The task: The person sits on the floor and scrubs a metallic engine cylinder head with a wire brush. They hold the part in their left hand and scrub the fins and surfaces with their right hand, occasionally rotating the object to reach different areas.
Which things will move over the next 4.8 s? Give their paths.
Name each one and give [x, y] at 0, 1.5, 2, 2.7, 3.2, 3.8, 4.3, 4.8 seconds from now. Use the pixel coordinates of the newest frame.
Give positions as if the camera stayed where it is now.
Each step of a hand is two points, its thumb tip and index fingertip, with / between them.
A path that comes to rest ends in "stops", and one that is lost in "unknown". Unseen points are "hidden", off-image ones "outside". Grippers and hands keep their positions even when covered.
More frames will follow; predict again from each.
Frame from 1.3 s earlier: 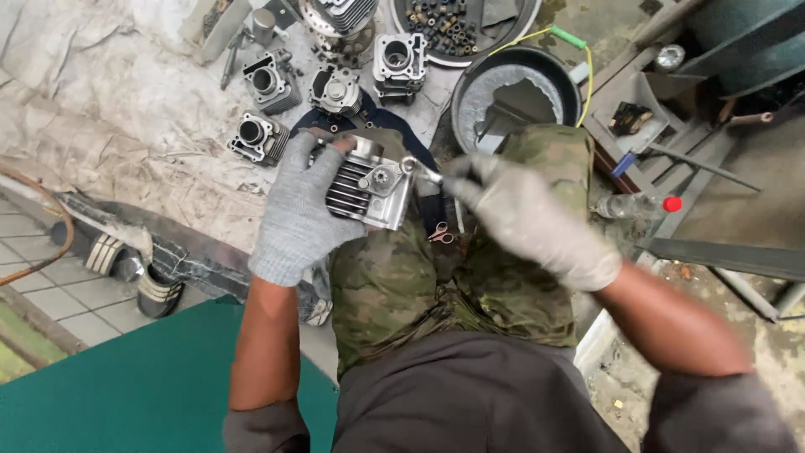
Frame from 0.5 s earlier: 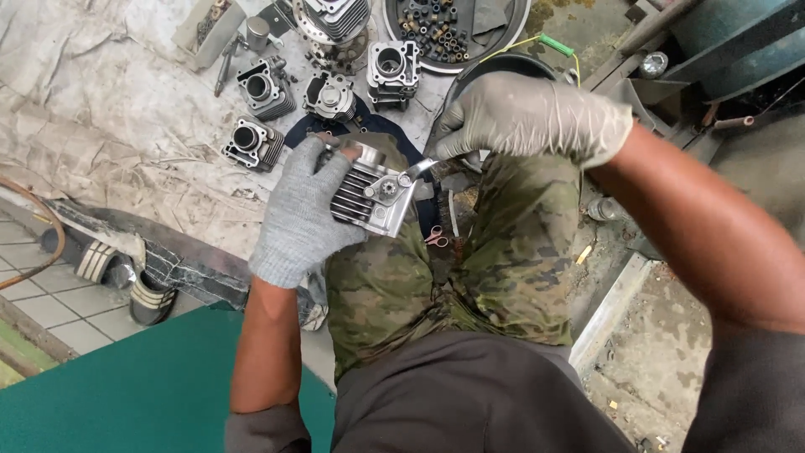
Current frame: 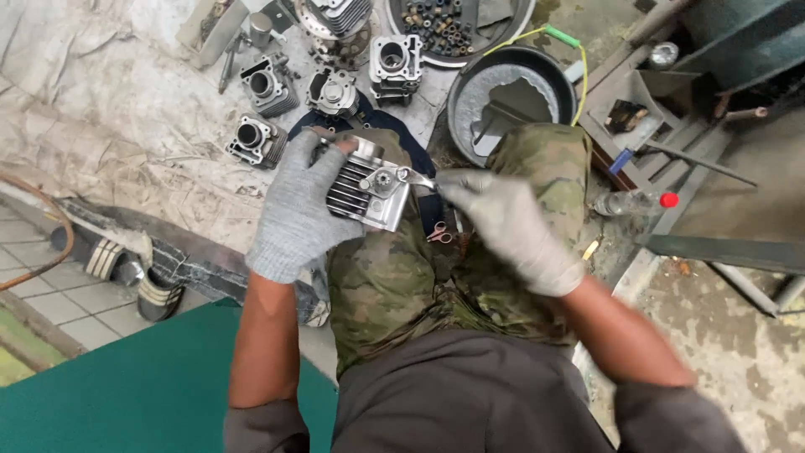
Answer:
chrome ring wrench: [431, 184] [430, 170] [448, 215] [433, 166] [438, 167] [426, 182] [445, 176] [428, 160]
right hand: [429, 184]/[425, 187] [441, 154]/[460, 159] [460, 234]/[448, 231] [433, 163]/[447, 158] [447, 157]/[461, 164] [434, 198]/[427, 194] [446, 170]/[449, 181] [431, 141]/[486, 150]

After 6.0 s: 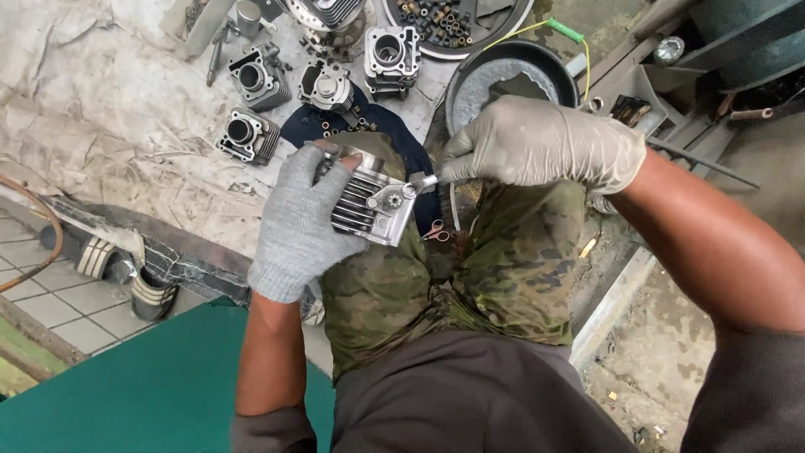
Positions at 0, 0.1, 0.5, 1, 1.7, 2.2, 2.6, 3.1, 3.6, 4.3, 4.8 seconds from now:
silver finned engine cylinder: [370, 201] [367, 196] [364, 193] [374, 196] [365, 201] [372, 199] [366, 200] [354, 193] [360, 206] [392, 198] [359, 229]
chrome ring wrench: [433, 181] [430, 178] [427, 195] [427, 169] [446, 184] [435, 185] [436, 204] [414, 195] [394, 262] [445, 184] [428, 238]
left hand: [367, 238]/[361, 153] [365, 237]/[355, 153] [358, 235]/[351, 147] [370, 238]/[365, 154] [370, 240]/[357, 154] [360, 239]/[362, 156] [356, 239]/[355, 154] [373, 269]/[308, 175] [383, 262]/[336, 190] [382, 255]/[371, 172] [352, 223]/[330, 183]
right hand: [451, 174]/[442, 170] [437, 185]/[431, 182] [382, 267]/[388, 260] [441, 193]/[440, 188] [461, 190]/[453, 185] [490, 162]/[480, 158] [454, 233]/[450, 222] [402, 199]/[401, 202] [381, 271]/[376, 258] [430, 207]/[431, 173] [419, 251]/[414, 225]

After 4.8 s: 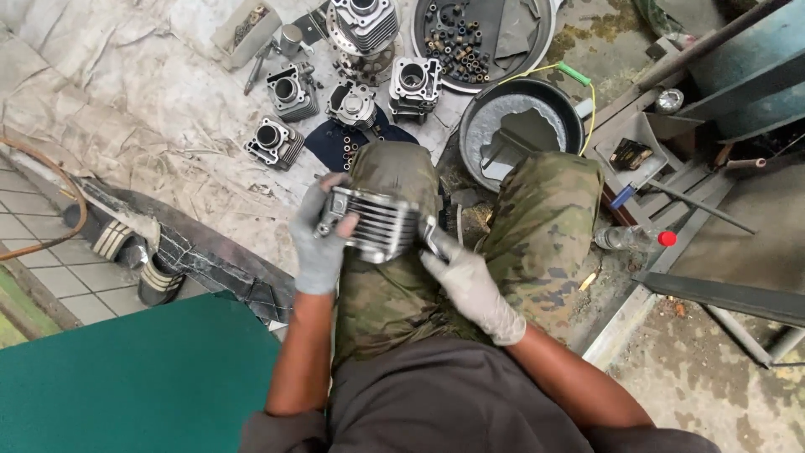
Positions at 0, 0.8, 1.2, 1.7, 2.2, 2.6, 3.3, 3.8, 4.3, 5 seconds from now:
silver finned engine cylinder: [371, 223] [373, 247] [386, 246] [384, 244] [390, 244] [408, 247] [399, 245] [392, 243] [400, 241] [391, 245]
chrome ring wrench: [434, 243] [468, 262] [454, 257] [449, 263] [458, 262] [473, 255] [438, 237] [432, 234] [421, 239] [416, 250]
left hand: [366, 215]/[349, 178] [380, 243]/[395, 201] [395, 243]/[401, 198] [396, 237]/[381, 181] [387, 261]/[366, 187] [408, 254]/[386, 197] [389, 241]/[377, 202] [379, 247]/[373, 206] [399, 227]/[387, 210] [402, 261]/[380, 210]
right hand: [424, 254]/[421, 230] [462, 275]/[457, 265] [449, 264]/[440, 262] [449, 269]/[442, 259] [464, 283]/[459, 269] [478, 267]/[469, 251] [469, 247]/[461, 237] [482, 253]/[447, 218] [444, 247]/[435, 224] [423, 266]/[425, 254]

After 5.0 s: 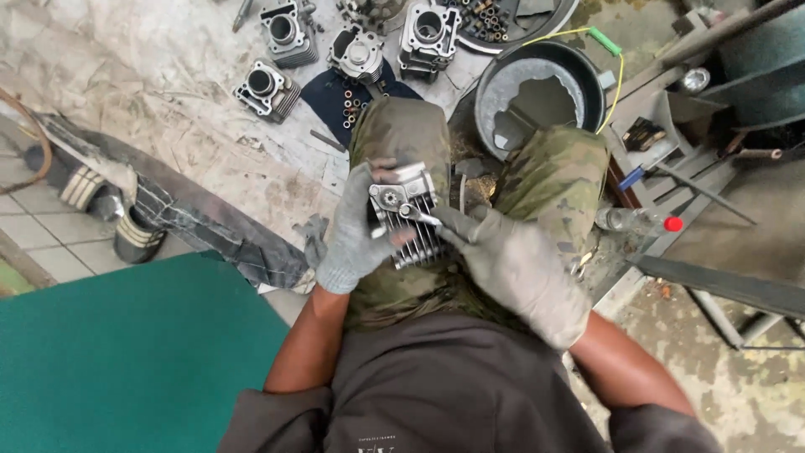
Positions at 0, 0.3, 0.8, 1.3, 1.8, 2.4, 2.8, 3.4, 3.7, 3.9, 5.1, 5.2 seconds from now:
silver finned engine cylinder: [407, 215] [413, 218] [481, 205] [505, 217] [488, 217] [489, 217] [491, 219] [492, 220] [485, 223] stops
chrome ring wrench: [434, 221] [437, 218] [515, 203] [548, 214] [528, 212] [522, 220] [531, 214] [540, 221] [505, 206] [500, 209] [508, 228] [503, 230]
left hand: [420, 233]/[397, 175] [428, 282]/[365, 170] [477, 257]/[458, 150] [499, 269]/[494, 169] [475, 269]/[487, 175] [477, 266]/[488, 170] [477, 266]/[489, 172] [488, 242]/[496, 178] [485, 228]/[494, 177] [485, 227]/[495, 177] [472, 218]/[470, 189] [475, 219]/[475, 189]
right hand: [440, 239]/[442, 226] [451, 227]/[435, 204] [536, 226]/[538, 216] [558, 230]/[552, 216] [538, 228]/[527, 216] [521, 229]/[516, 219] [543, 222]/[529, 206] [513, 236]/[521, 230] [494, 239]/[502, 234] [492, 236]/[501, 235] [523, 238]/[520, 235] [523, 240]/[519, 234]

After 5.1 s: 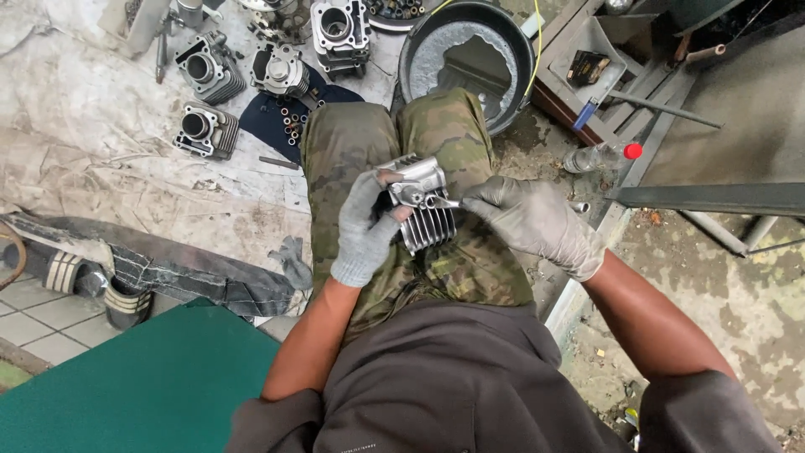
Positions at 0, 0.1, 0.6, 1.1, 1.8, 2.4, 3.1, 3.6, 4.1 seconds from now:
silver finned engine cylinder: [420, 205] [422, 207] [421, 200] [429, 206] [424, 203] [433, 203] [331, 186] [309, 187] [344, 163]
chrome ring wrench: [454, 204] [451, 207] [447, 209] [452, 211] [451, 210] [458, 187] [373, 165] [349, 162] [381, 162]
left hand: [413, 205]/[402, 177] [415, 205]/[406, 176] [417, 199]/[408, 171] [423, 205]/[414, 176] [418, 204]/[407, 176] [441, 261]/[416, 160] [293, 159]/[336, 155] [382, 227]/[231, 156] [390, 203]/[308, 128]
right hand: [470, 210]/[469, 208] [472, 212]/[467, 207] [472, 214]/[466, 212] [462, 207]/[470, 209] [458, 213]/[455, 221] [447, 198]/[450, 187] [363, 191]/[368, 171] [345, 185]/[343, 152] [410, 166]/[395, 147]

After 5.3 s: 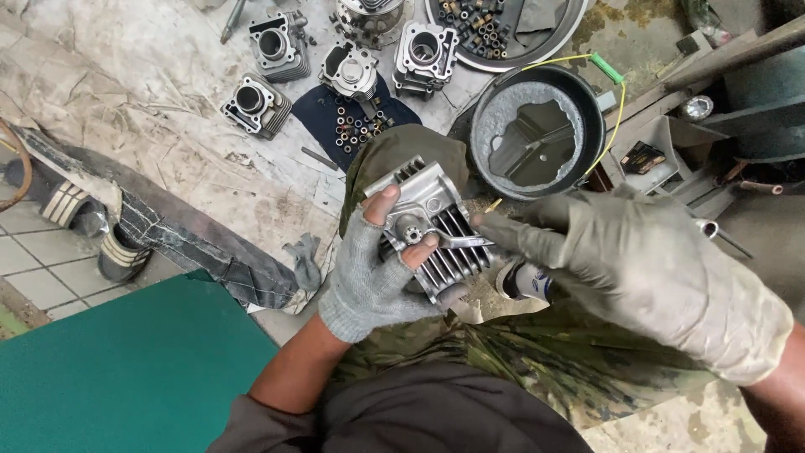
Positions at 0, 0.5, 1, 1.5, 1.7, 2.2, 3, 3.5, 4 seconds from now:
chrome ring wrench: [474, 242] [458, 241] [460, 242] [460, 240] [467, 254] [450, 234] [442, 248] [448, 234] [465, 239]
left hand: [465, 287]/[433, 233] [457, 283]/[408, 206] [460, 281]/[419, 206] [469, 272]/[412, 200] [466, 269]/[424, 211] [463, 265]/[408, 199] [457, 257]/[401, 194] [461, 266]/[403, 202] [470, 275]/[426, 219]
right hand: [551, 246]/[483, 213] [546, 256]/[481, 234] [554, 254]/[485, 233] [531, 269]/[484, 238] [488, 297]/[485, 267] [491, 275]/[469, 228] [467, 288]/[463, 254] [517, 259]/[463, 222] [523, 251]/[482, 235]

